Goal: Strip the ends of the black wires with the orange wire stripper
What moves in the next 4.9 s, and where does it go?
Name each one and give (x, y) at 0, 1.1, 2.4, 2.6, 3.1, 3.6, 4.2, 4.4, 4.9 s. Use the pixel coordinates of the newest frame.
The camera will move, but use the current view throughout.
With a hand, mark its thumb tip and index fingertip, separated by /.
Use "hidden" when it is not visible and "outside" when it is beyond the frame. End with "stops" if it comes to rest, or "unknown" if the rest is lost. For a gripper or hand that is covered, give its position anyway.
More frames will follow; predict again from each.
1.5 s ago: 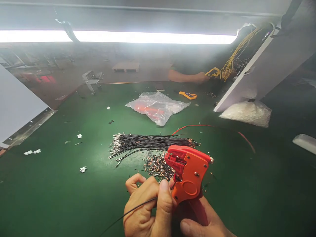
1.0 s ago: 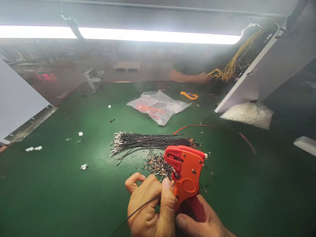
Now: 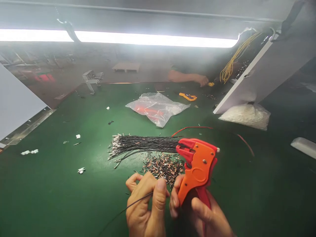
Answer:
orange and red wire stripper: (199, 171) (202, 165) (205, 159) (206, 160) (197, 174) (189, 186) (187, 189) (187, 190) (186, 194)
single black wire: (132, 204) (138, 181) (142, 179) (143, 181) (105, 170) (108, 181) (100, 184) (98, 183) (102, 178)
left hand: (159, 183)/(169, 204) (173, 183)/(178, 194) (167, 176)/(171, 190) (172, 179)/(175, 189) (139, 162)/(140, 171) (141, 166)/(143, 169) (140, 167)/(145, 177) (141, 167)/(145, 177) (141, 169)/(147, 181)
right hand: (196, 202)/(179, 190) (188, 184)/(185, 177) (197, 181)/(188, 170) (194, 182)/(189, 171) (207, 228)/(179, 192) outside/(169, 211) (186, 232)/(166, 224) (187, 227)/(167, 222) (183, 232)/(168, 230)

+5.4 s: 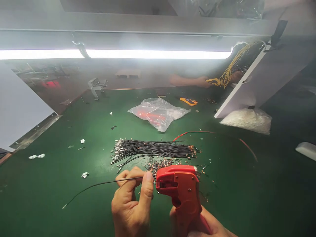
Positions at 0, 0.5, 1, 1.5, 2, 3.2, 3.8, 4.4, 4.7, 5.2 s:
orange and red wire stripper: (187, 198) (185, 195) (189, 191) (201, 163) (197, 164) (182, 195) (183, 194) (179, 192) (191, 165) (196, 163)
single black wire: (108, 182) (100, 193) (109, 189) (129, 181) (142, 179) (87, 188) (83, 172) (89, 174) (96, 171) (154, 212)
left hand: (149, 174)/(151, 187) (146, 177)/(152, 194) (149, 176)/(155, 191) (163, 179)/(165, 210) (176, 182)/(181, 196) (149, 164)/(149, 179) (149, 166)/(148, 185) (149, 165)/(148, 181) (159, 174)/(161, 185) (178, 191)/(185, 188)
right hand: outside/(173, 230) outside/(179, 223) (191, 234)/(179, 221) (191, 183)/(185, 174) (190, 189)/(184, 179) outside/(167, 226) outside/(177, 229) (188, 236)/(164, 216) (192, 192)/(200, 156) (193, 187)/(184, 188)

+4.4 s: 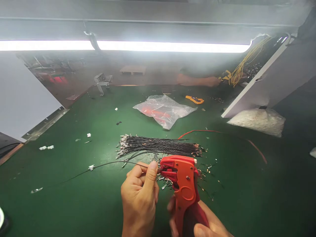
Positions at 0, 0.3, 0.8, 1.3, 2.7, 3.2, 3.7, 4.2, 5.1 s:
orange and red wire stripper: (186, 190) (199, 163) (204, 162) (220, 152) (205, 173) (199, 186) (195, 185) (194, 186) (193, 187)
single black wire: (99, 166) (105, 163) (161, 207) hidden hidden hidden hidden hidden hidden
left hand: (158, 161)/(155, 177) (166, 170)/(168, 182) (185, 188)/(193, 186) (188, 193)/(192, 200) (187, 209)/(191, 208) (168, 187)/(171, 185) unknown
right hand: (197, 234)/(170, 212) (201, 191)/(208, 155) (200, 185)/(191, 186) (206, 171)/(200, 171) (205, 218)/(187, 193) (199, 231)/(174, 195) (196, 230)/(170, 210) (192, 223)/(177, 219) (186, 236)/(173, 206)

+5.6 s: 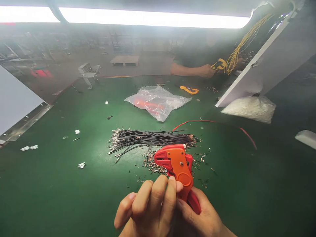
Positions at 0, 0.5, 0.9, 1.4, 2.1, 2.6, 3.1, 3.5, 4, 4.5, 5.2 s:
orange and red wire stripper: (183, 176) (208, 160) (199, 159) (207, 159) (193, 182) (193, 184) (193, 181) (188, 181) (186, 185) (186, 188) (188, 183)
single black wire: hidden (135, 189) (156, 207) (134, 193) (114, 172) (111, 176) (110, 176) (114, 170) (88, 174) (99, 151) (111, 153)
left hand: (170, 193)/(174, 185) (174, 176)/(178, 181) (180, 185)/(184, 189) (173, 177)/(178, 185) (150, 160)/(152, 160) (153, 162)/(157, 166) (152, 162)/(157, 172) (151, 158)/(150, 176) (149, 155)/(146, 176) (151, 156)/(144, 180) (152, 155)/(143, 180)
right hand: (174, 209)/(169, 202) (202, 184)/(186, 169) (189, 180)/(184, 172) (194, 181)/(188, 174) (201, 236)/(179, 213) outside/(186, 226) (188, 225)/(185, 218) (194, 230)/(180, 217) (188, 236)/(177, 219) (184, 234)/(175, 222) (182, 221)/(186, 224)

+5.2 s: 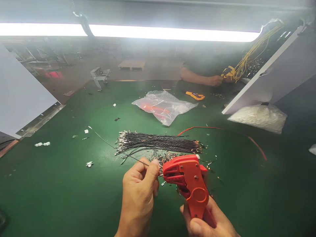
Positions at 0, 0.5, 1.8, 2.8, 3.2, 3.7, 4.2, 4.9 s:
orange and red wire stripper: (196, 190) (195, 194) (194, 189) (193, 190) (191, 190) (191, 190) (194, 187) (202, 179)
single black wire: (123, 153) (120, 157) (128, 163) (129, 163) (130, 162) (126, 162) (128, 165) (117, 171)
left hand: (162, 158)/(152, 182) (159, 158)/(153, 180) (147, 155)/(152, 174) (151, 154)/(157, 171) (154, 157)/(157, 177) (157, 161)/(155, 182) (157, 160)/(157, 184) (145, 158)/(150, 167)
right hand: (191, 227)/(193, 232) (197, 235)/(186, 232) (200, 236)/(176, 222) outside/(176, 224) outside/(178, 224) (187, 236)/(185, 225) (187, 223)/(190, 226) (209, 211)/(186, 201)

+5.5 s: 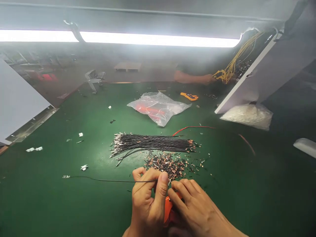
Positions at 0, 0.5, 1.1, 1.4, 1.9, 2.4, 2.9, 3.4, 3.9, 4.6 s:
orange and red wire stripper: (168, 207) (140, 212) (140, 212) (140, 212) (140, 212) (140, 212) (140, 212) (140, 212) (140, 212) (180, 178)
single black wire: (116, 181) (118, 191) (185, 187) (183, 188) (181, 186) (181, 188) (180, 184) (153, 204) (112, 194) (83, 202)
left hand: (164, 174)/(172, 191) (172, 181)/(180, 187) (181, 192)/(185, 195) (178, 190)/(182, 204) (177, 187)/(179, 193) (176, 187)/(180, 192) (174, 184)/(179, 196) (167, 178)/(174, 189) (152, 164)/(157, 181) (124, 161)/(135, 170)
right hand: (165, 228)/(167, 194) (194, 175)/(190, 171) (190, 176)/(186, 179) (189, 178)/(185, 185) (185, 177)/(182, 180) (183, 176)/(183, 181) (181, 173)/(182, 177) (187, 166)/(182, 165) (176, 203)/(174, 197) (189, 194)/(189, 195)

